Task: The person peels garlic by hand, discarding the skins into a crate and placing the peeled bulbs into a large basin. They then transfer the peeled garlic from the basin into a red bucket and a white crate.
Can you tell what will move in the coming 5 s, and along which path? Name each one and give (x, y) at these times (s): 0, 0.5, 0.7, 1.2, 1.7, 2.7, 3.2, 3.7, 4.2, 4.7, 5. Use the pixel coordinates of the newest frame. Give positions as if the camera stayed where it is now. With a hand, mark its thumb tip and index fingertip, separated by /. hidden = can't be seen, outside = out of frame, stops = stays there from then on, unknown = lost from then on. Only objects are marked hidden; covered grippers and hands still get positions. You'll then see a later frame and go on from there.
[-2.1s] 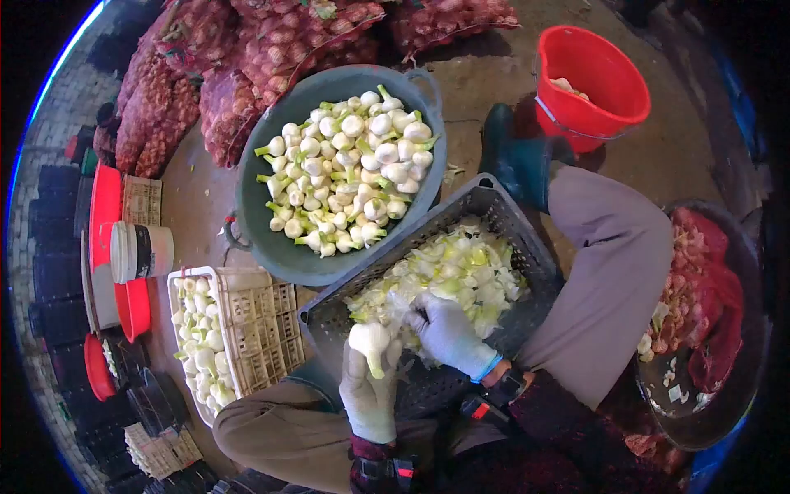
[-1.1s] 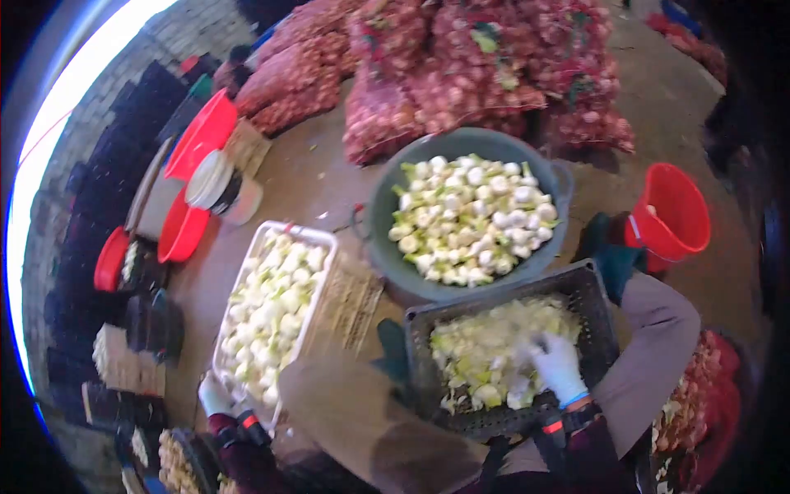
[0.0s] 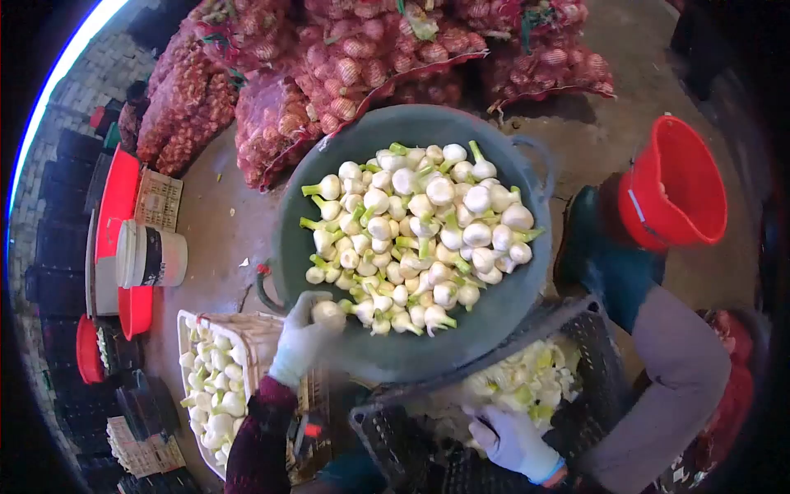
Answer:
white garlic bulb with green stem: (327, 316) (431, 492) outside (457, 491) (458, 481) (457, 462) outside hidden hidden hidden hidden
white garlic bulb with green stem: hidden hidden hidden hidden hidden hidden hidden hidden hidden (385, 392) (425, 485)
left hand: (339, 322)/(335, 304) (415, 481)/(436, 481) (430, 490)/(448, 489) outside/(454, 467) outside/(436, 471) (454, 475)/(457, 456) outside (183, 466)/(181, 456) (372, 324)/(365, 299) (368, 399)/(381, 372) outside/(425, 473)
right hand: (471, 430)/(471, 405) outside/(444, 466) outside/(459, 480) (473, 484)/(477, 474) (477, 459)/(485, 451) (475, 457)/(486, 452) (525, 415)/(532, 409) (511, 420)/(515, 418) (501, 408)/(502, 399) (470, 452)/(465, 425) (452, 492)/(446, 463)

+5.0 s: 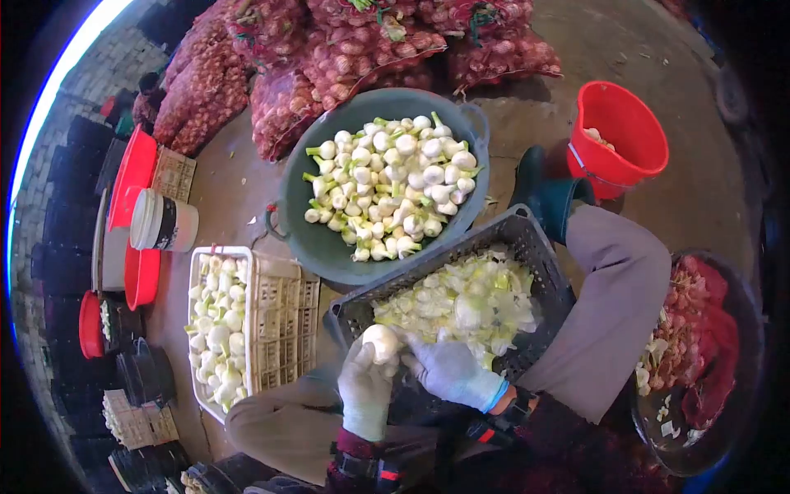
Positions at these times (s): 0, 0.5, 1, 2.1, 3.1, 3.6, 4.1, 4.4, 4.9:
white garlic bulb with green stem: (380, 343) (395, 350) (415, 347) (405, 338) (401, 330) (387, 343) hidden hidden hidden
left hand: (363, 345)/(380, 331) (382, 355)/(390, 334) (420, 355)/(405, 325) (403, 346)/(385, 323) (402, 335)/(402, 324) (360, 368)/(390, 353) (213, 414)/(208, 406) (228, 254)/(231, 238) (376, 223)/(374, 199)
right hand: (406, 360)/(400, 328) (427, 363)/(429, 340) (432, 345)/(433, 340) (423, 340)/(424, 336) (426, 332)/(433, 325) (432, 320)/(434, 306) (466, 296)/(468, 299) (436, 297)/(431, 292) (458, 267)/(456, 267)

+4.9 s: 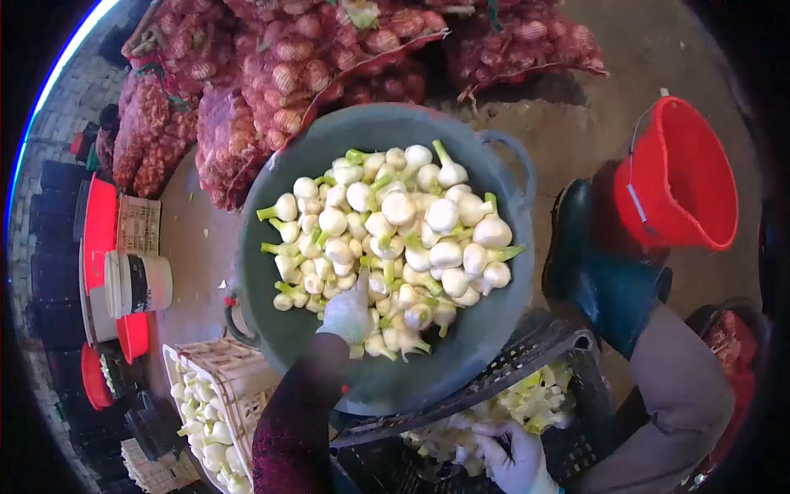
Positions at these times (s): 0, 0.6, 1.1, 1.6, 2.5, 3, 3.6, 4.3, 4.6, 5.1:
white garlic bulb with green stem: hidden hidden hidden hidden (387, 418) outside outside outside outside outside
left hand: (366, 313)/(361, 275) (376, 317)/(362, 299) (378, 350)/(364, 323) (374, 329)/(368, 325) (395, 432)/(387, 396) outside outside outside outside outside
right hand: (489, 439)/(485, 432) (475, 438)/(476, 427) (473, 477)/(470, 464) (476, 468)/(471, 453) outside/(467, 468) outside outside (472, 481)/(478, 467) outside outside/(460, 491)

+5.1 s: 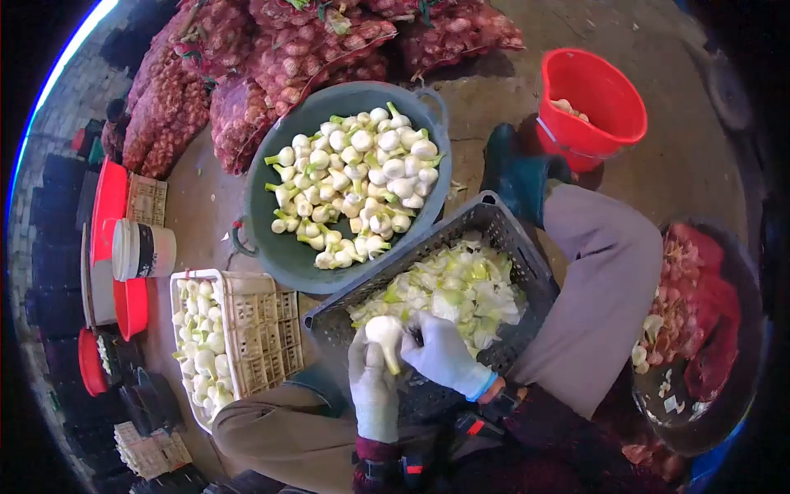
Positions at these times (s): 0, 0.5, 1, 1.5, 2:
white garlic bulb with green stem: (384, 333) (361, 336) (381, 328) (394, 324) (227, 409)
left hand: (371, 346)/(373, 327) (362, 356)/(375, 334) (384, 347)/(398, 331) (398, 340)/(399, 331) (231, 430)/(240, 414)
right hand: (401, 339)/(409, 332) (428, 309)/(442, 301) (417, 310)/(423, 303) (416, 319)/(421, 314) (454, 285)/(463, 285)

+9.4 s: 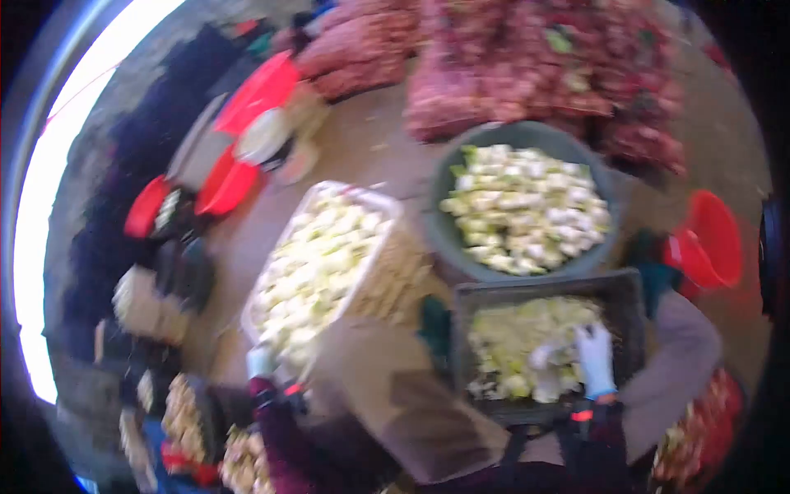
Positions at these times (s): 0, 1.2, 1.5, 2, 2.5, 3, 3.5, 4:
white garlic bulb with green stem: hidden (558, 216) (544, 319) (532, 350) (531, 346) (533, 339) (546, 327) (541, 324)
left hand: (266, 350)/(262, 341) (564, 222)/(557, 208) (552, 322)/(547, 309) (536, 348)/(531, 340) (541, 345)/(531, 334) (536, 342)/(527, 326) (541, 336)/(533, 327) (531, 339)/(532, 321)
right hand: (578, 328)/(578, 330) (589, 300)/(589, 284) (556, 343)/(561, 313) (559, 356)/(558, 351) (548, 341)/(543, 339) (542, 348)/(540, 345) (550, 335)/(555, 334) (575, 333)/(581, 328)

